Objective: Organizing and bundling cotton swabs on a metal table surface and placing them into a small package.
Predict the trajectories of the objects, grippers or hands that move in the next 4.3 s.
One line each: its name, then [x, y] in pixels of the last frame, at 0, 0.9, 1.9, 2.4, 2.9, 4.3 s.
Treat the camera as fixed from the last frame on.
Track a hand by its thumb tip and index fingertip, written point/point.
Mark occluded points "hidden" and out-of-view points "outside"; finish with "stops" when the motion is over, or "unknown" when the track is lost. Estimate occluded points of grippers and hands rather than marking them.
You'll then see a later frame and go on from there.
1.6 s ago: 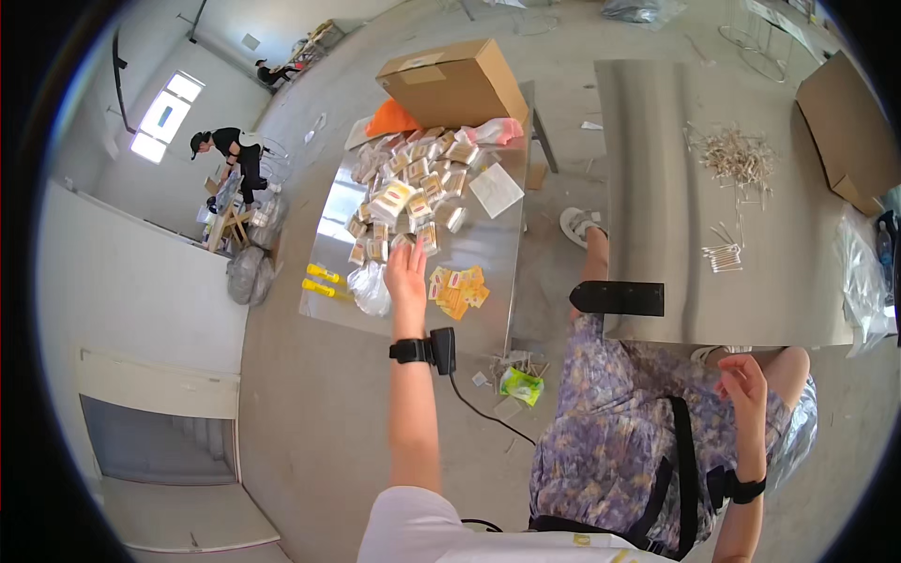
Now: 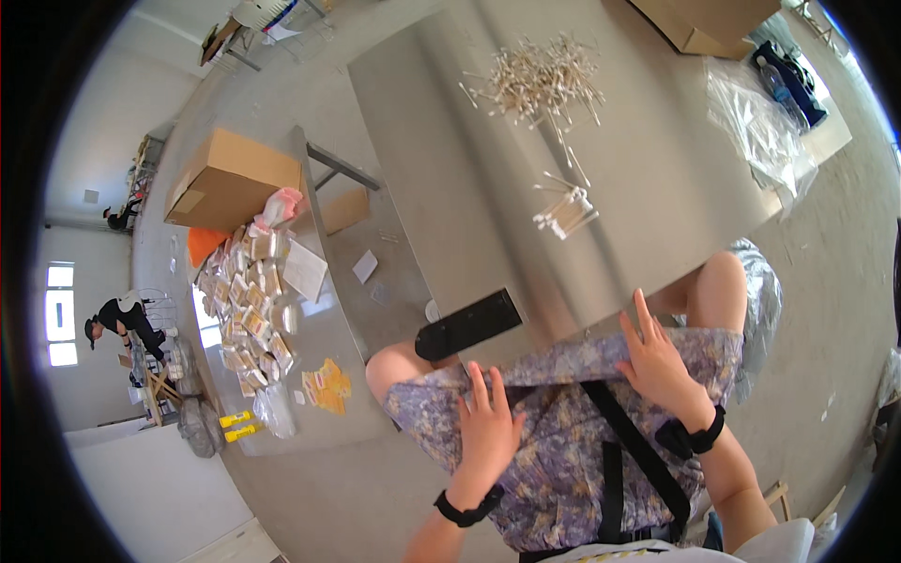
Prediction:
small clear plastic bag: hidden hidden [285, 399] [458, 437] [622, 394] [611, 411]
left hand: [520, 414]/[492, 371] [351, 391]/[337, 385] [303, 401]/[295, 395] [440, 451]/[426, 435] [591, 409]/[583, 395] [591, 416]/[588, 414]
right hand: [623, 366]/[626, 316] [642, 345]/[628, 313] [654, 342]/[641, 307] [558, 458]/[532, 419] [653, 368]/[644, 355] [601, 412]/[587, 398]

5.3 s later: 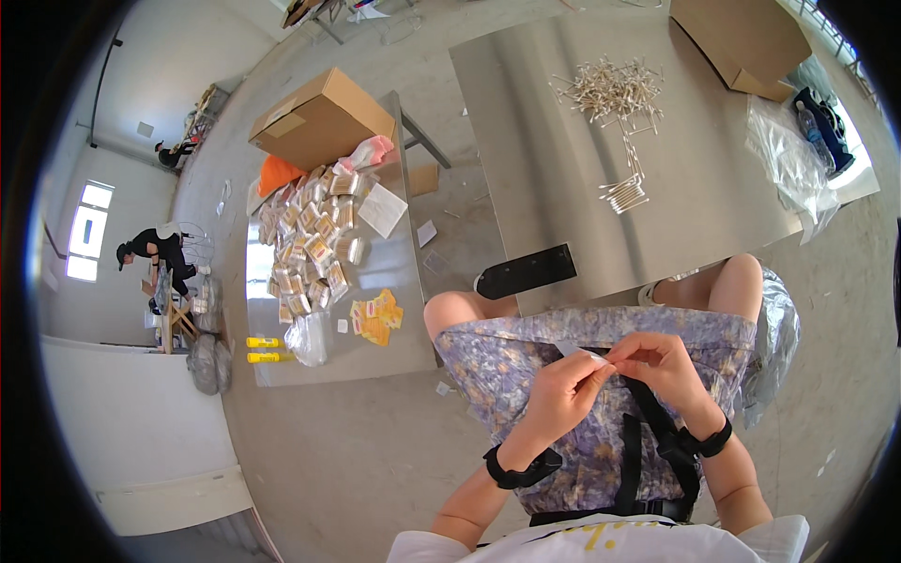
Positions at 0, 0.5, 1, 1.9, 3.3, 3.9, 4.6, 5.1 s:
small clear plastic bag: [588, 359] [581, 355] [455, 295] [479, 285] [505, 277] stops
small aligned bundle of cotton swabs: [625, 194] [625, 194] [625, 194] [625, 194] [619, 223] [634, 217] stops
loose pile of cotton swabs: [614, 90] [614, 90] [614, 90] [614, 90] [614, 90] [610, 95] [611, 114] [618, 137]
left hand: [611, 366]/[605, 365] [589, 378]/[582, 348] [455, 305]/[447, 291] [487, 301]/[476, 270] [596, 162]/[586, 123] [588, 107]/[548, 79] [609, 131]/[592, 87] [595, 187]/[600, 153]
right hand: [616, 367]/[612, 358] [605, 352]/[608, 338] [689, 337]/[706, 290] [700, 358]/[720, 305] [626, 232]/[618, 211] [724, 161]/[724, 128] [614, 91]/[613, 84] [629, 160]/[621, 144]

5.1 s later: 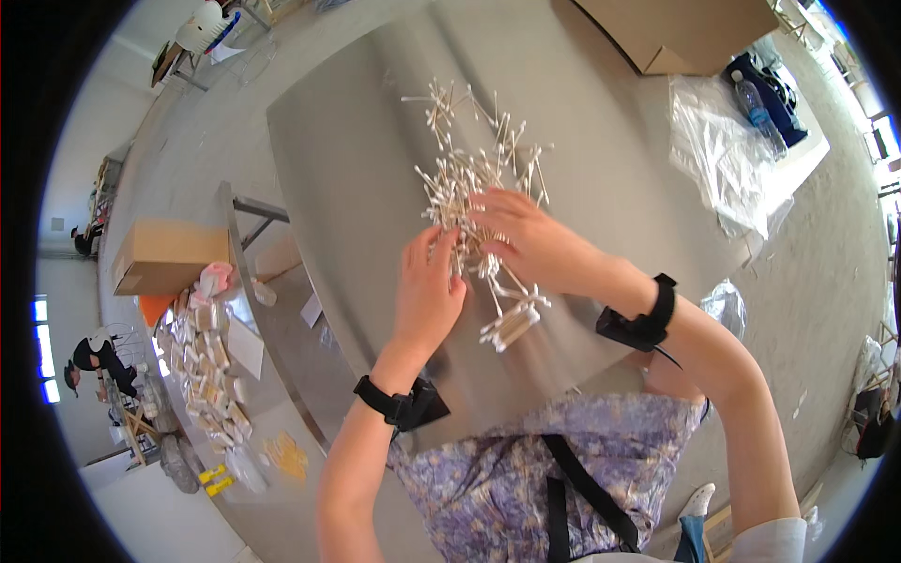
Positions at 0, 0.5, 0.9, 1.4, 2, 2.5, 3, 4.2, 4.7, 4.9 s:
small aligned bundle of cotton swabs: [512, 324] [502, 322] [505, 327] [489, 343] [479, 353] [483, 355] [495, 353] [483, 339] [499, 364] [487, 364]
left hand: [454, 276]/[452, 231] [502, 349]/[498, 318] [492, 296]/[501, 263] [473, 336]/[475, 314] [472, 350]/[465, 323] [449, 354]/[454, 340] [519, 368]/[482, 337] [517, 365]/[463, 321] [546, 384]/[487, 351] [545, 386]/[487, 349]
right hand: [488, 245]/[476, 220] [534, 332]/[519, 302] [523, 331]/[512, 314] [511, 350]/[502, 341] [500, 353]/[481, 327] [505, 352]/[497, 343] [529, 328]/[530, 309] [534, 318]/[530, 300] [515, 328]/[497, 311] [495, 346]/[476, 322]

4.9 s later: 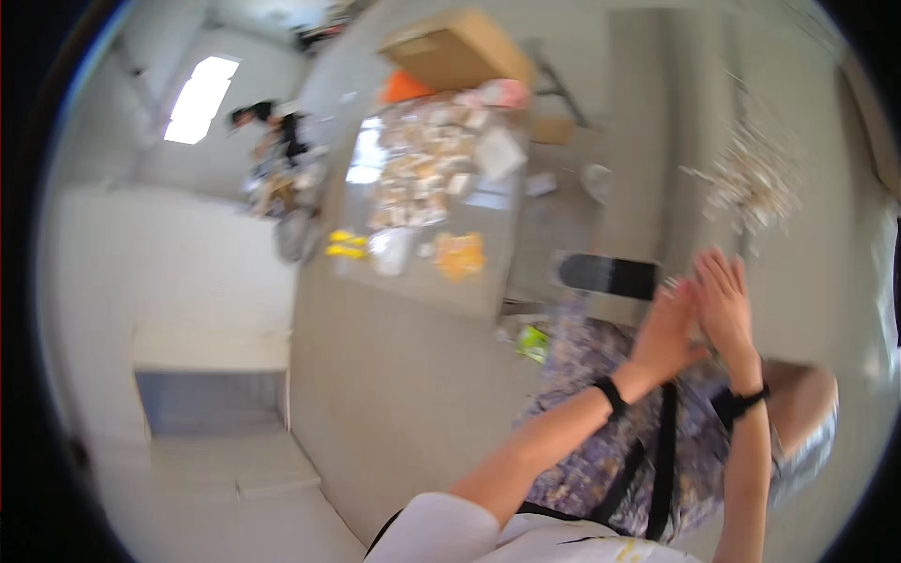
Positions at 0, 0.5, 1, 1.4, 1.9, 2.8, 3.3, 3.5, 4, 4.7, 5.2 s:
small aligned bundle of cotton swabs: [684, 298] [680, 300] [660, 316] [661, 337] [703, 280] [695, 284] [709, 276] [709, 276] [711, 286] [702, 285] [702, 284]
left hand: [703, 353]/[693, 287] [688, 352]/[680, 285] [677, 367]/[667, 297] [680, 380]/[665, 312] [713, 319]/[699, 249] [685, 348]/[693, 299] [673, 253]/[665, 225] [667, 248]/[662, 219] [719, 330]/[708, 257] [706, 319]/[701, 257] [708, 330]/[704, 262]
right hand: [701, 288]/[701, 260] [762, 291]/[766, 274] [816, 310]/[815, 294] [812, 312]/[813, 299] [759, 286]/[763, 271] [757, 274]/[746, 257] [739, 268]/[735, 246] [752, 263]/[744, 240] [778, 276]/[765, 252] [738, 294]/[739, 282] [724, 313]/[721, 311]

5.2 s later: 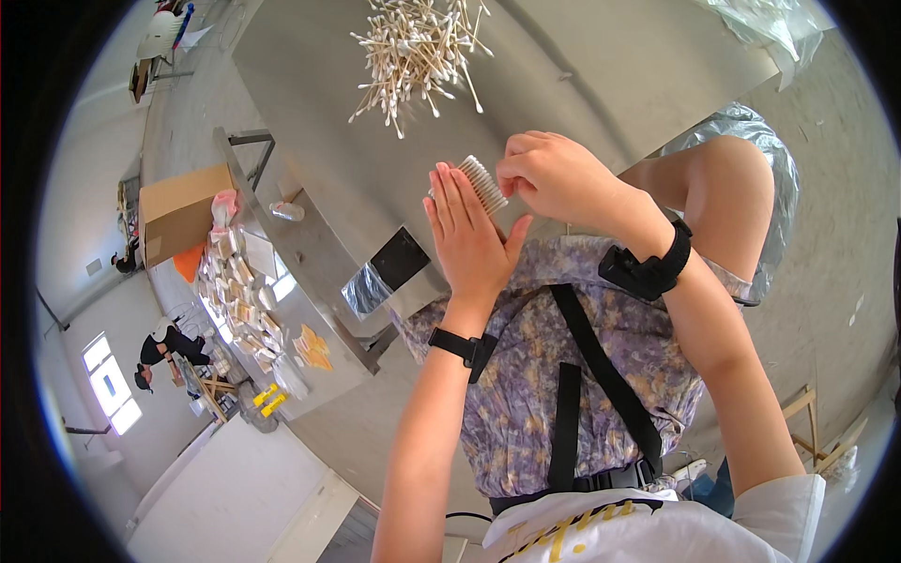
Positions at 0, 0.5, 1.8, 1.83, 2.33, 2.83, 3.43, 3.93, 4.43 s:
small aligned bundle of cotton swabs: [470, 190] [470, 190] [474, 192] [474, 192] [474, 192] [476, 196] [479, 200] [480, 202] [482, 207]
pair of cotton swabs: hidden hidden hidden hidden hidden hidden [467, 164] [461, 142] [483, 111]
right hand: [524, 188]/[519, 190] [524, 188]/[520, 193] [516, 167]/[508, 174] [516, 164]/[507, 171] [514, 164]/[503, 169] [514, 157]/[502, 164] [507, 150]/[494, 155] [490, 128]/[485, 129] [472, 173]/[447, 136]

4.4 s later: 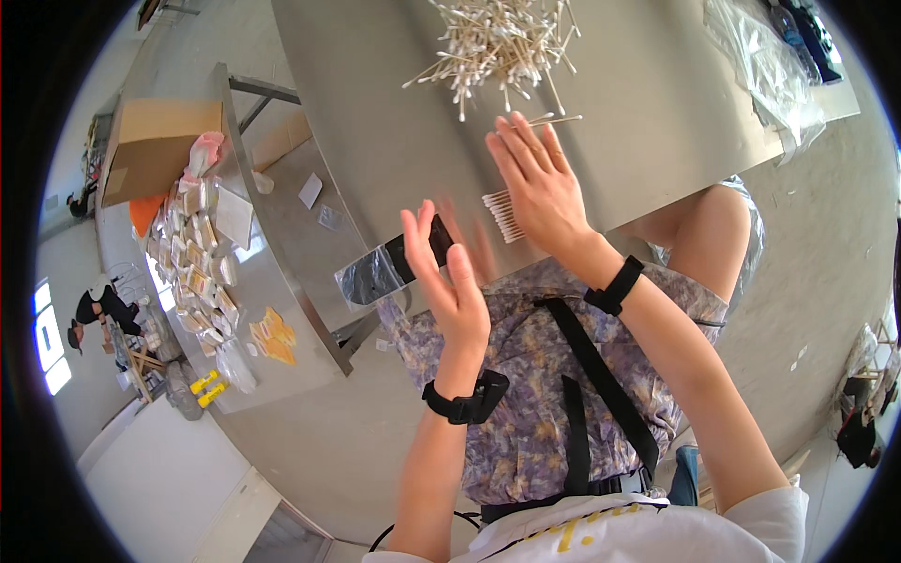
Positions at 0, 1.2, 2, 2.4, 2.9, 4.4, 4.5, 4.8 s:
small clear plastic bag: [367, 277] [367, 277] [384, 271] [389, 270] [392, 268] [382, 271] stops
small aligned bundle of cotton swabs: [517, 213] [441, 239] [435, 241] [431, 246] [431, 248] [393, 264] stops
left hand: [456, 246]/[411, 208] [368, 258]/[367, 217] [401, 292]/[374, 246] [405, 286]/[384, 250] [410, 283]/[387, 247] [280, 322]/[272, 322] stops
right hand: [509, 177]/[496, 135] [416, 218]/[393, 187] [414, 213]/[392, 181] [412, 218]/[390, 186] [411, 220]/[390, 186] [443, 203]/[425, 177] unknown

